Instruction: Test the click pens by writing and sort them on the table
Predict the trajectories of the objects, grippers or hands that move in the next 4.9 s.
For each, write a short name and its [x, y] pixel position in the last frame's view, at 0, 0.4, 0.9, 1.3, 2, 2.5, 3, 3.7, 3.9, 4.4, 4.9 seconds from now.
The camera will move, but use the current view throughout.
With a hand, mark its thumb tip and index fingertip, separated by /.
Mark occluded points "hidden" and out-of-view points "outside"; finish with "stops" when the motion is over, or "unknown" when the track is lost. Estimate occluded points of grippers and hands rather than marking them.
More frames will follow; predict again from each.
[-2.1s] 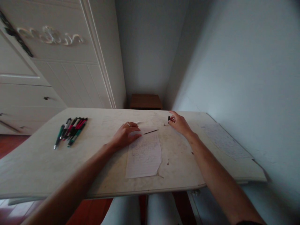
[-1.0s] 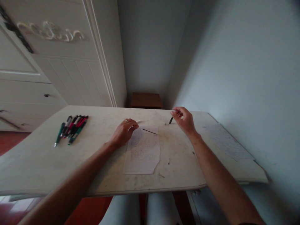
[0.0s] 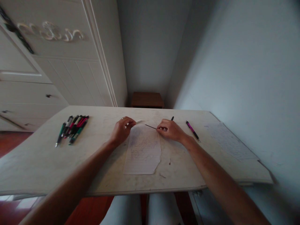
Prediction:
thin ink refill: [151, 127] [152, 127] [148, 130] [146, 128] [145, 130] stops
left hand: [134, 123]/[135, 126] [136, 126]/[138, 127] [142, 132]/[142, 128] [139, 128]/[138, 129] [120, 123]/[125, 125] [123, 127]/[124, 131] [125, 128]/[127, 132] [139, 137]/[140, 137] [138, 134]/[139, 136] [133, 131]/[135, 132] [135, 129]/[136, 128]
right hand: [158, 130]/[157, 131] [159, 130]/[158, 131] [156, 131]/[155, 132] [160, 129]/[160, 130] [173, 113]/[176, 125] [158, 141]/[172, 142] [157, 138]/[170, 141] [153, 130]/[150, 127] [152, 131]/[149, 129] [152, 130]/[150, 129] [150, 129]/[149, 130]

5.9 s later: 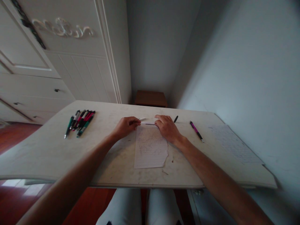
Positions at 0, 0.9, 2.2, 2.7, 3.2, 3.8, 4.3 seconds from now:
left hand: [140, 124]/[140, 124] [140, 127]/[142, 126] [140, 124]/[141, 125] [141, 125]/[141, 125] [141, 125]/[141, 126] [142, 126]/[142, 126] [144, 130]/[145, 126]
right hand: [157, 124]/[155, 125] [156, 124]/[154, 125] [166, 123]/[165, 125] [164, 123]/[163, 125] [164, 124]/[164, 125] [161, 125]/[161, 127] [159, 128]/[155, 124]

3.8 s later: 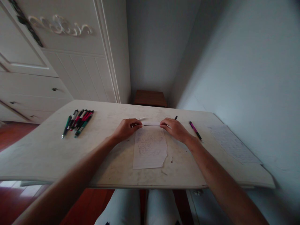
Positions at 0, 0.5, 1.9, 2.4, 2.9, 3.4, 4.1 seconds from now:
white pen barrel with clip: [142, 119] [142, 119] [137, 120] [136, 117] [138, 118] [142, 121] [143, 122]
thin ink refill: [152, 126] [152, 129] [155, 119] [157, 118] [158, 119] [156, 121] [157, 122]
left hand: [141, 126]/[141, 127] [143, 130]/[144, 126] [134, 122]/[134, 119] [131, 117]/[132, 117] [133, 118]/[134, 118] [138, 121]/[138, 121] [141, 124]/[140, 123]
right hand: [160, 126]/[160, 127] [158, 128]/[154, 124] [163, 121]/[161, 117] [165, 119]/[163, 116] [165, 120]/[162, 116] [163, 121]/[160, 118] [162, 122]/[161, 119]

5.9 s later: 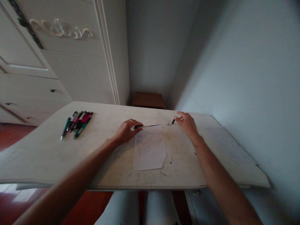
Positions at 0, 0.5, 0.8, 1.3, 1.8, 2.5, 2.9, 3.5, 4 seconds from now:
black pen grip section: [173, 121] [166, 118] [163, 121] [156, 122] [154, 123] [153, 125] [154, 124] stops
left hand: [142, 128]/[143, 126] [140, 127]/[142, 125] [140, 127]/[141, 124] [142, 128]/[143, 125] [142, 129]/[144, 126] [144, 126]/[143, 125] [144, 126]/[144, 125] [145, 127]/[144, 125] [146, 126]/[142, 114]
right hand: [176, 116]/[176, 114] [171, 116]/[169, 114] [167, 119]/[165, 117] [161, 122]/[160, 120] [159, 123]/[158, 121] [157, 123]/[157, 128] [159, 123]/[158, 123] [159, 122]/[158, 127] [160, 121]/[159, 126]

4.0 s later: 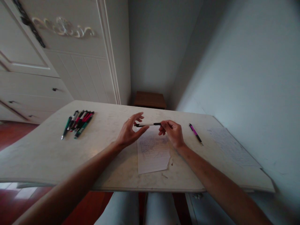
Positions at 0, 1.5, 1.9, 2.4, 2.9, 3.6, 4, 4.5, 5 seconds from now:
left hand: [147, 127]/[144, 114] [144, 122]/[143, 126] [145, 123]/[143, 121] [144, 122]/[143, 122] [144, 122]/[144, 124] [145, 126]/[144, 122] [145, 123]/[144, 128] [147, 127]/[144, 123] [145, 126]/[144, 125]

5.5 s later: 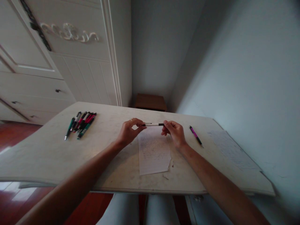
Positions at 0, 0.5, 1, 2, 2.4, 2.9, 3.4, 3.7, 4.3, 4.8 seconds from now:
small silver pen tip: hidden [175, 122] [166, 126] [164, 126] [164, 127] hidden hidden hidden hidden hidden
left hand: [147, 127]/[144, 126] [144, 124]/[143, 123] [143, 124]/[142, 123] [143, 124]/[142, 123] [144, 127]/[142, 126] [142, 122]/[141, 126] [145, 124]/[143, 124] [146, 127]/[144, 122] stops
right hand: [165, 121]/[164, 128] [173, 122]/[174, 119] [168, 124]/[167, 123] [164, 128]/[165, 126] [163, 127]/[163, 127] [165, 123]/[164, 127] stops

